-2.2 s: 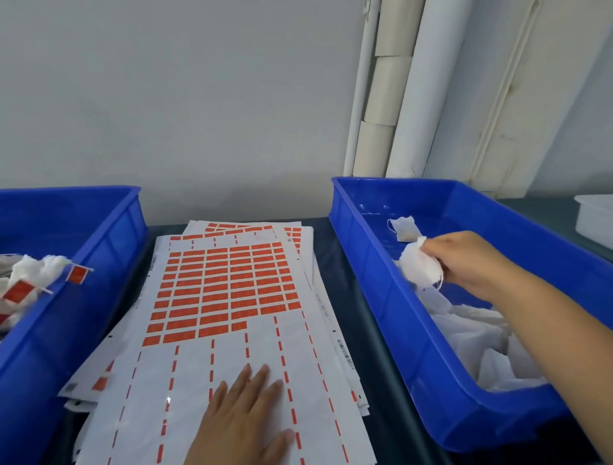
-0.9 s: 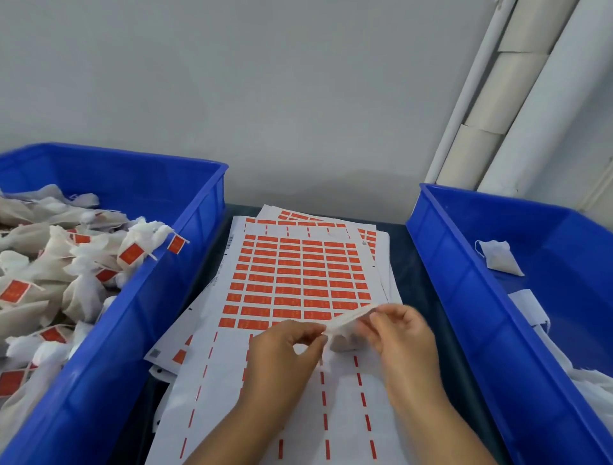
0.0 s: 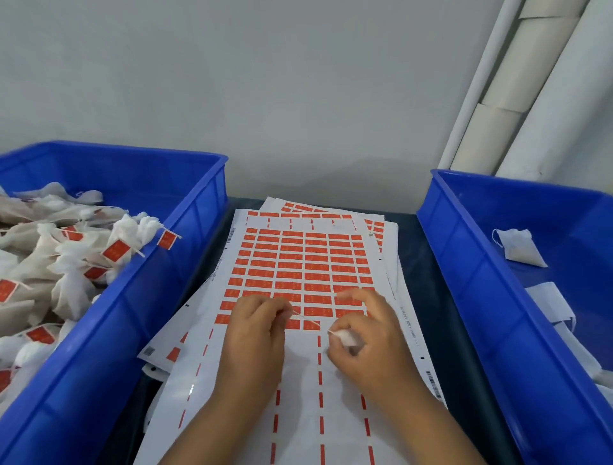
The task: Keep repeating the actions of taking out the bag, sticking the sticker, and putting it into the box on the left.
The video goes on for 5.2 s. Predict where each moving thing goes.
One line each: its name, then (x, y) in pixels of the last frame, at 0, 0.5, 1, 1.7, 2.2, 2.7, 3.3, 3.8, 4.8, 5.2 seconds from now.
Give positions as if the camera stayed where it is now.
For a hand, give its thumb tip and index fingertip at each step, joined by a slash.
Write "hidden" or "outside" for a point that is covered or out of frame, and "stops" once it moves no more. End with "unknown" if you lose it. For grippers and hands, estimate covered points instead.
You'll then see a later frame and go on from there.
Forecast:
white drawstring tea bag: (349, 339) (328, 346) (367, 322) (332, 354) (336, 346) (342, 334) (341, 353) (339, 357) (336, 355) (332, 373)
left hand: (285, 312)/(286, 295) (265, 298)/(263, 290) (329, 351)/(331, 348) (314, 328)/(319, 332) (310, 329)/(322, 338) (311, 342)/(323, 354) (333, 352)/(336, 343) (329, 349)/(329, 343) (321, 337)/(325, 328) (283, 310)/(285, 312)
right hand: (319, 333)/(321, 329) (309, 346)/(316, 361) (341, 309)/(338, 308) (309, 354)/(317, 351) (317, 340)/(320, 334) (325, 325)/(326, 322) (325, 325)/(321, 328) (320, 330)/(315, 330) (322, 325)/(318, 324) (310, 353)/(315, 329)

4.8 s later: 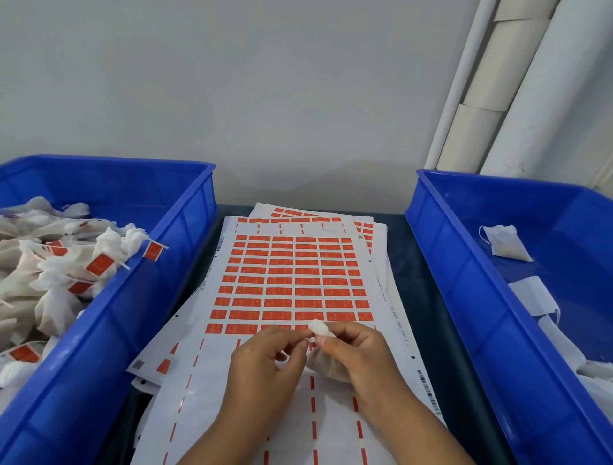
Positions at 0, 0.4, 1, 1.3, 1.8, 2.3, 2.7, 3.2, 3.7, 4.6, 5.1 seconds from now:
white drawstring tea bag: (327, 358) (323, 377) (323, 396) (333, 381) (335, 377) (335, 380) (335, 379) (335, 378) (335, 379) (331, 386) (330, 387)
red sticker label: (295, 330) (295, 330) (295, 330) (295, 330) (295, 330) (306, 338) (306, 337) (296, 331) (285, 325) (338, 321) (339, 328)
left hand: (311, 341)/(314, 332) (273, 315)/(274, 318) (299, 328)/(306, 323) (305, 320)/(296, 295) (322, 335)/(302, 305) (319, 335)/(313, 322) (316, 330)/(316, 321) (304, 318)/(298, 322) (298, 311)/(295, 313) (319, 311)/(341, 317) (325, 315)/(343, 323)
right hand: (311, 329)/(308, 328) (301, 358)/(305, 333) (317, 336)/(296, 338) (333, 321)/(323, 321) (336, 319)/(326, 313) (332, 321)/(319, 314) (332, 320)/(320, 310) (332, 320)/(322, 313) (346, 313)/(335, 304) (354, 318)/(346, 308) (345, 311)/(348, 312)

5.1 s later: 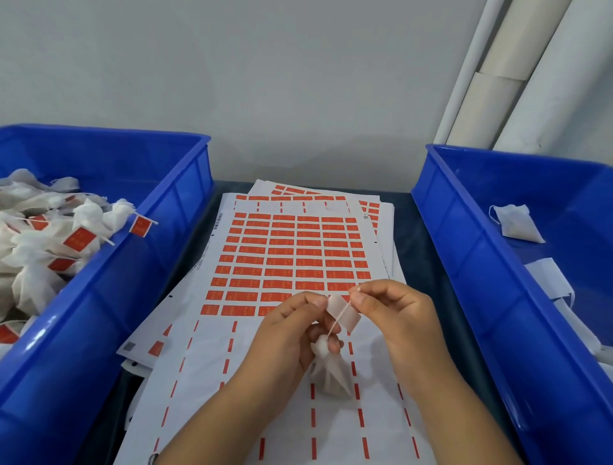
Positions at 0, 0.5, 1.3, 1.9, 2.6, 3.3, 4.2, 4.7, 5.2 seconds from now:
white drawstring tea bag: (330, 371) (328, 374) (326, 376) (325, 373) (223, 369) outside hidden hidden hidden
white drawstring tea bag: hidden hidden hidden hidden hidden hidden (608, 345) (567, 326) (517, 224)
red sticker label: (343, 313) (351, 316) (331, 313) (331, 312) (215, 302) outside hidden hidden hidden
left hand: (326, 296)/(345, 305) (350, 317)/(352, 308) (348, 313)/(341, 315) (327, 299)/(331, 305) (264, 277)/(262, 284) outside (354, 422)/(341, 350) (379, 409)/(342, 328) (353, 336)/(350, 314)
right hand: (348, 292)/(351, 294) (351, 288)/(347, 286) (334, 307)/(329, 280) (327, 311)/(329, 286) (333, 303)/(324, 296) (327, 313)/(315, 310) outside/(574, 276) (584, 325)/(600, 344) (541, 185)/(540, 188)

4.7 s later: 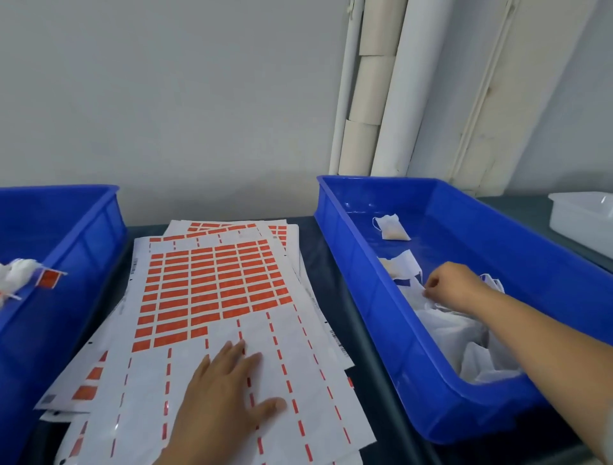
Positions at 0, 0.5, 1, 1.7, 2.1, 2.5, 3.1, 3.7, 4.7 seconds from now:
white drawstring tea bag: (418, 295) (353, 229) (238, 290) (244, 315) (243, 322) (242, 336) (264, 304) (236, 335) (247, 319)
left hand: (291, 390)/(260, 336) (263, 335)/(258, 318) (237, 300)/(229, 297) (225, 309)/(226, 308) (185, 300)/(185, 292) (175, 292)/(172, 288) (235, 326)/(244, 320) (221, 305)/(226, 305) (240, 313)/(237, 313)
right hand: (426, 292)/(434, 302) (361, 203)/(361, 205) (246, 274)/(246, 273) (219, 312)/(223, 296) (221, 307)/(221, 301) (218, 338)/(222, 334) (243, 291)/(238, 284) (216, 335)/(214, 336) (237, 301)/(227, 307)

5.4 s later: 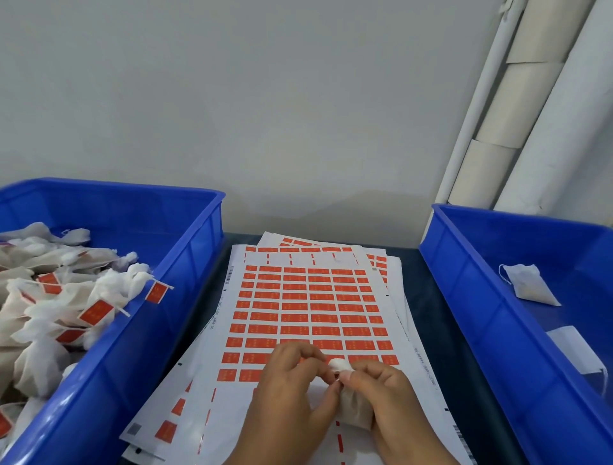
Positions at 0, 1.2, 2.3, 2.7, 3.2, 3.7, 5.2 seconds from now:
white drawstring tea bag: (351, 398) (345, 442) (343, 439) (340, 444) (340, 441) (339, 434) (344, 435)
red sticker label: hidden hidden (284, 382) (292, 382) (280, 373) (261, 345) (366, 364)
left hand: (353, 382)/(343, 375) (297, 349)/(295, 337) (299, 376)/(297, 358) (303, 372)/(297, 358) (290, 363)/(289, 363) (270, 335)/(268, 337) (344, 344)/(360, 346)
right hand: (334, 370)/(325, 368) (318, 377)/(306, 386) (319, 378)/(312, 381) (323, 384)/(310, 380) (322, 383)/(310, 381) (343, 369)/(336, 350) (367, 338)/(367, 332)

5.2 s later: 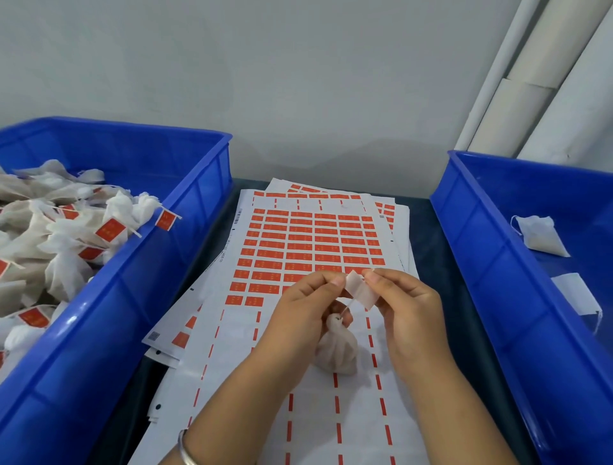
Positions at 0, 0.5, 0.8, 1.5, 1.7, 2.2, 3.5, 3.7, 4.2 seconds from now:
white drawstring tea bag: (336, 347) (340, 351) (342, 353) (333, 341) (332, 338) (336, 327) outside outside hidden
red sticker label: (361, 290) (370, 296) (366, 298) (349, 288) (344, 291) (365, 275) (31, 363) outside hidden
left hand: (342, 272)/(356, 274) (371, 293)/(374, 288) (375, 303)/(370, 292) (346, 281)/(345, 275) (336, 279)/(340, 279) (355, 299)/(350, 308) outside outside (317, 424)/(310, 401)
right hand: (364, 268)/(364, 261) (369, 269)/(365, 259) (366, 270)/(362, 262) (346, 283)/(352, 263) (342, 284)/(349, 262) (366, 275)/(370, 261) (323, 312)/(317, 301) (319, 325)/(314, 309) (463, 304)/(441, 301)

